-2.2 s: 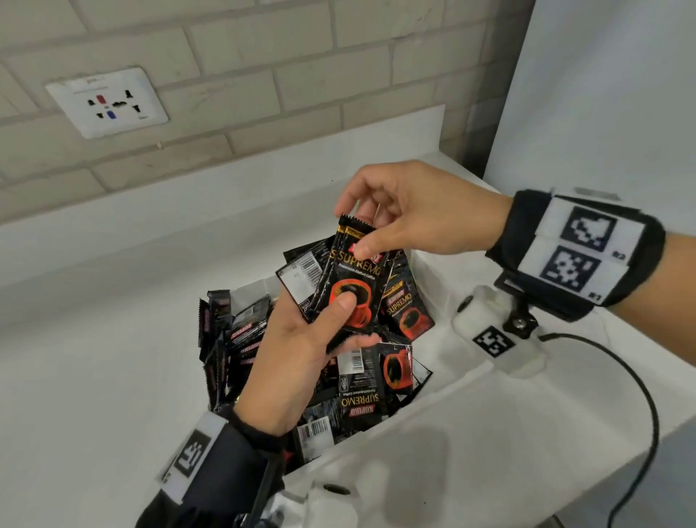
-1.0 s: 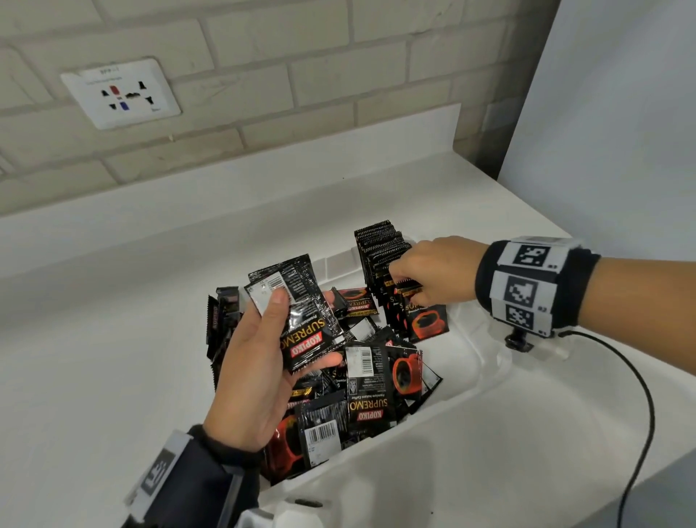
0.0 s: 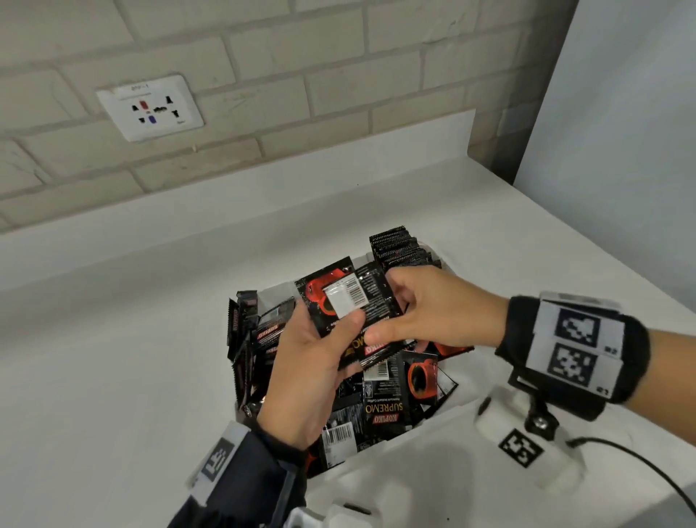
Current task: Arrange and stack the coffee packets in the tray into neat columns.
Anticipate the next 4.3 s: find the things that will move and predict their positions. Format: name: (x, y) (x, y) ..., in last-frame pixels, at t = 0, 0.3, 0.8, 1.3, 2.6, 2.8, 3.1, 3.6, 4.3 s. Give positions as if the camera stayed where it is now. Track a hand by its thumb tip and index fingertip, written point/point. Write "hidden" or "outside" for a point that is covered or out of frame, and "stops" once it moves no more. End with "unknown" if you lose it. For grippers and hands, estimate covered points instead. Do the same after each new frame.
small bunch of black coffee packets: (335, 303) (340, 318) (353, 313) (344, 313) (447, 319) (455, 319) (455, 321) (450, 331) hidden
black and red coffee packet: (364, 305) (405, 247) (408, 312) (452, 301) hidden hidden hidden hidden hidden
left hand: (365, 311)/(360, 282) (344, 307)/(354, 292) (397, 339)/(384, 299) (366, 330)/(368, 304) (443, 304)/(444, 291) (446, 298)/(448, 288) (444, 304)/(442, 287) (439, 326)/(423, 308) (410, 356)/(415, 322)
right hand: (357, 335)/(360, 306) (401, 269)/(394, 249) (434, 278)/(394, 279) (440, 279)/(432, 269) (446, 280)/(436, 283) (444, 277)/(436, 279) (442, 278)/(435, 275) (473, 337)/(472, 351) (472, 344)/(457, 348)

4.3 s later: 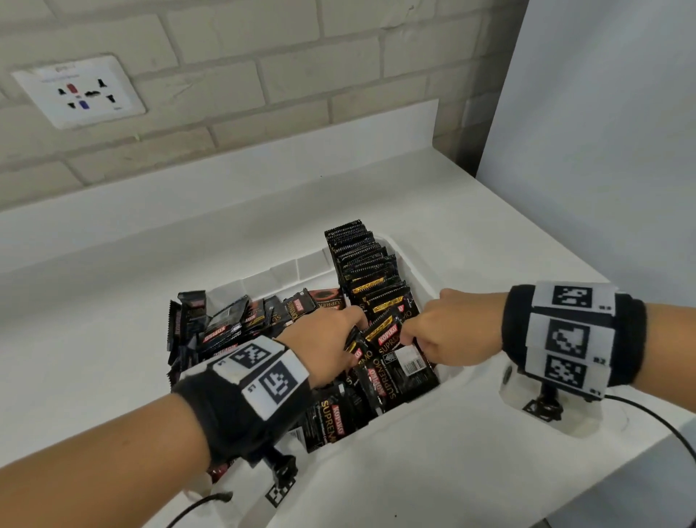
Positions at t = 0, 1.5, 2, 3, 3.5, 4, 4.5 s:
bunch of black coffee packets: hidden hidden hidden (255, 258) (237, 214) (319, 278) (424, 270)
left hand: (362, 354)/(369, 319) (377, 246)/(372, 243) (340, 323)/(324, 282) (250, 251)/(272, 205) (227, 217)/(207, 137) (330, 301)/(283, 209) (316, 308)/(315, 284)
right hand: (423, 339)/(411, 343) (404, 351)/(394, 352) (396, 362)/(362, 347) (482, 369)/(378, 301) (297, 281)/(296, 228) (321, 270)/(303, 254) (453, 284)/(418, 237)

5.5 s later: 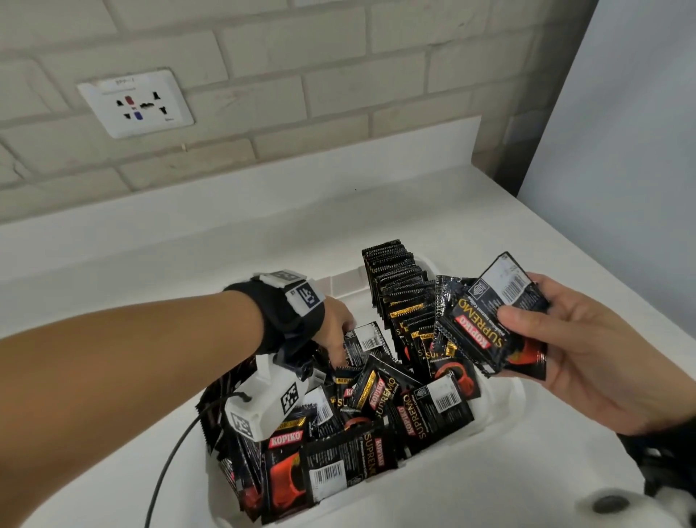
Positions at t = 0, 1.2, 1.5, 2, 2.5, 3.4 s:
bunch of black coffee packets: (493, 318) (479, 327) (477, 315) (399, 302) (361, 340) (331, 315)
small bunch of black coffee packets: (364, 344) (318, 299) (307, 277) (299, 288) (327, 355) hidden
left hand: (346, 362)/(350, 331) (304, 307)/(321, 297) (289, 274)/(302, 262) (296, 300)/(305, 277) (331, 368)/(345, 364) (339, 320)/(310, 284)
right hand: (539, 338)/(477, 287) (530, 361)/(465, 288) (522, 343)/(463, 274) (409, 314)/(387, 274) (362, 335)/(370, 302) (336, 333)/(323, 294)

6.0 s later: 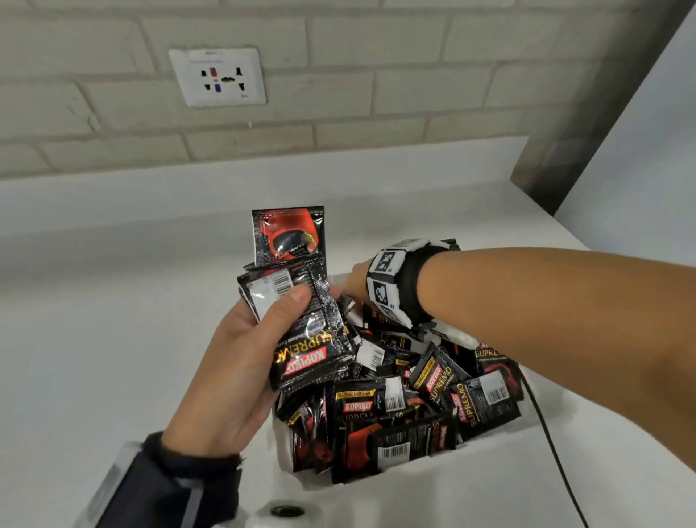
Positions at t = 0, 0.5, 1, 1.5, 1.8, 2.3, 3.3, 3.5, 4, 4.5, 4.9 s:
bunch of black coffee packets: (296, 305) (306, 301) (332, 303) (331, 303) (324, 303) (329, 299) (347, 284) (361, 294) (372, 310) (359, 298) (346, 296)
black and red coffee packet: hidden (391, 305) (404, 271) (392, 277) (391, 277) (384, 278) (376, 278) stops
black and red coffee packet: hidden hidden hidden hidden hidden hidden (374, 302) (400, 309) (454, 288) (413, 323) (414, 305)
black and red coffee packet: hidden hidden hidden hidden hidden hidden hidden hidden (379, 327) (370, 321) (362, 315)
left hand: (307, 298)/(337, 292) (330, 301)/(337, 284) (346, 293)/(361, 282) (343, 296)/(360, 287) (338, 298)/(354, 289) (360, 301)/(357, 286) (386, 282)/(379, 264) (379, 284)/(395, 275) (374, 294)/(389, 289) (396, 317)/(394, 284) (367, 303)/(366, 275)

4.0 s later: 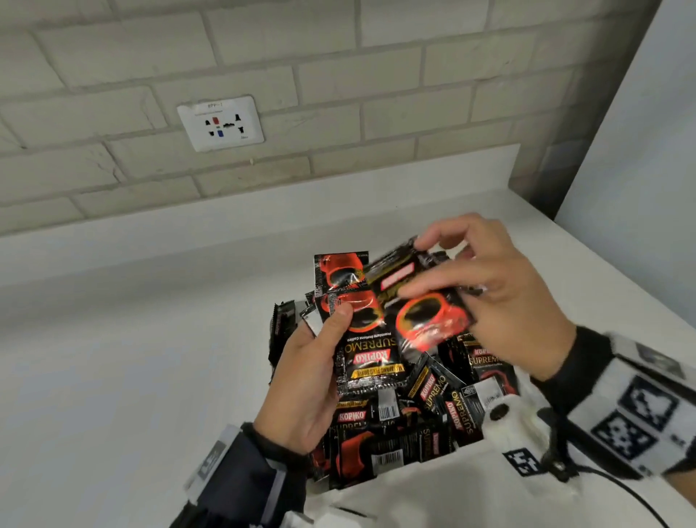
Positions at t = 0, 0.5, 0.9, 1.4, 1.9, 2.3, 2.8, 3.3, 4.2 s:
bunch of black coffee packets: (353, 324) (340, 314) (328, 312) (282, 309) (289, 311) (297, 312) (285, 293) (278, 296) (286, 306)
black and red coffee packet: (419, 299) (389, 334) (393, 317) (385, 294) (386, 298) (389, 305) (382, 267) stops
black and red coffee packet: (361, 340) (352, 334) (344, 329) (296, 322) (303, 324) (313, 326) (311, 307) (358, 264) (349, 297)
left hand: (353, 309)/(370, 304) (371, 329)/(373, 299) (346, 318)/(348, 292) (295, 308)/(300, 286) (302, 310)/(307, 289) (310, 311)/(315, 287) (311, 290)/(300, 264) (275, 284)/(285, 267) (297, 294)/(316, 292)
right hand: (411, 297)/(395, 282) (441, 281)/(389, 274) (386, 285)/(369, 264) (377, 264)/(373, 264) (386, 275)/(381, 274) (383, 263)/(377, 262) (308, 335)/(329, 318) (350, 294)/(352, 283) (374, 319)/(367, 295)

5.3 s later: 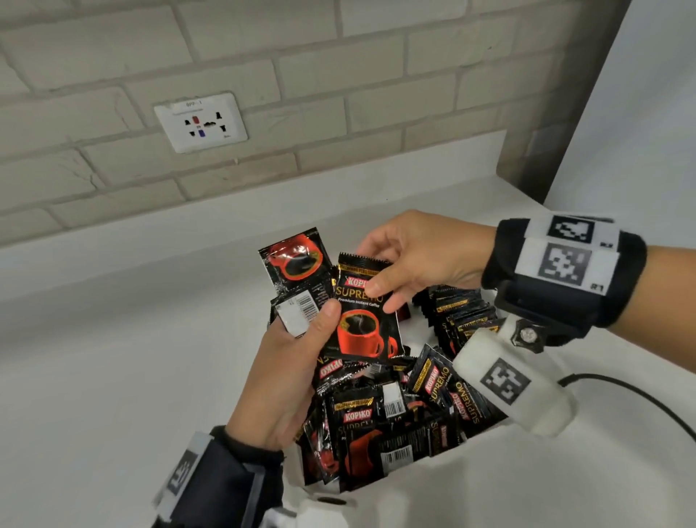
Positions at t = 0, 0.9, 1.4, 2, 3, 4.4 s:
bunch of black coffee packets: (302, 294) (278, 294) (261, 291) (271, 292) (263, 295) (334, 313)
black and red coffee packet: (365, 308) (394, 286) (388, 294) (386, 296) (375, 297) (391, 310)
black and red coffee packet: (310, 318) (285, 321) (269, 314) (278, 314) (273, 318) (371, 276)
left hand: (338, 305)/(351, 286) (309, 295)/(315, 283) (290, 293)/(296, 277) (300, 295)/(311, 289) (296, 300)/(302, 287) (317, 286)/(354, 286)
right hand: (363, 293)/(346, 274) (389, 263)/(376, 247) (389, 273)/(386, 272) (384, 273)/(366, 258) (373, 285)/(358, 265) (406, 257)/(356, 255)

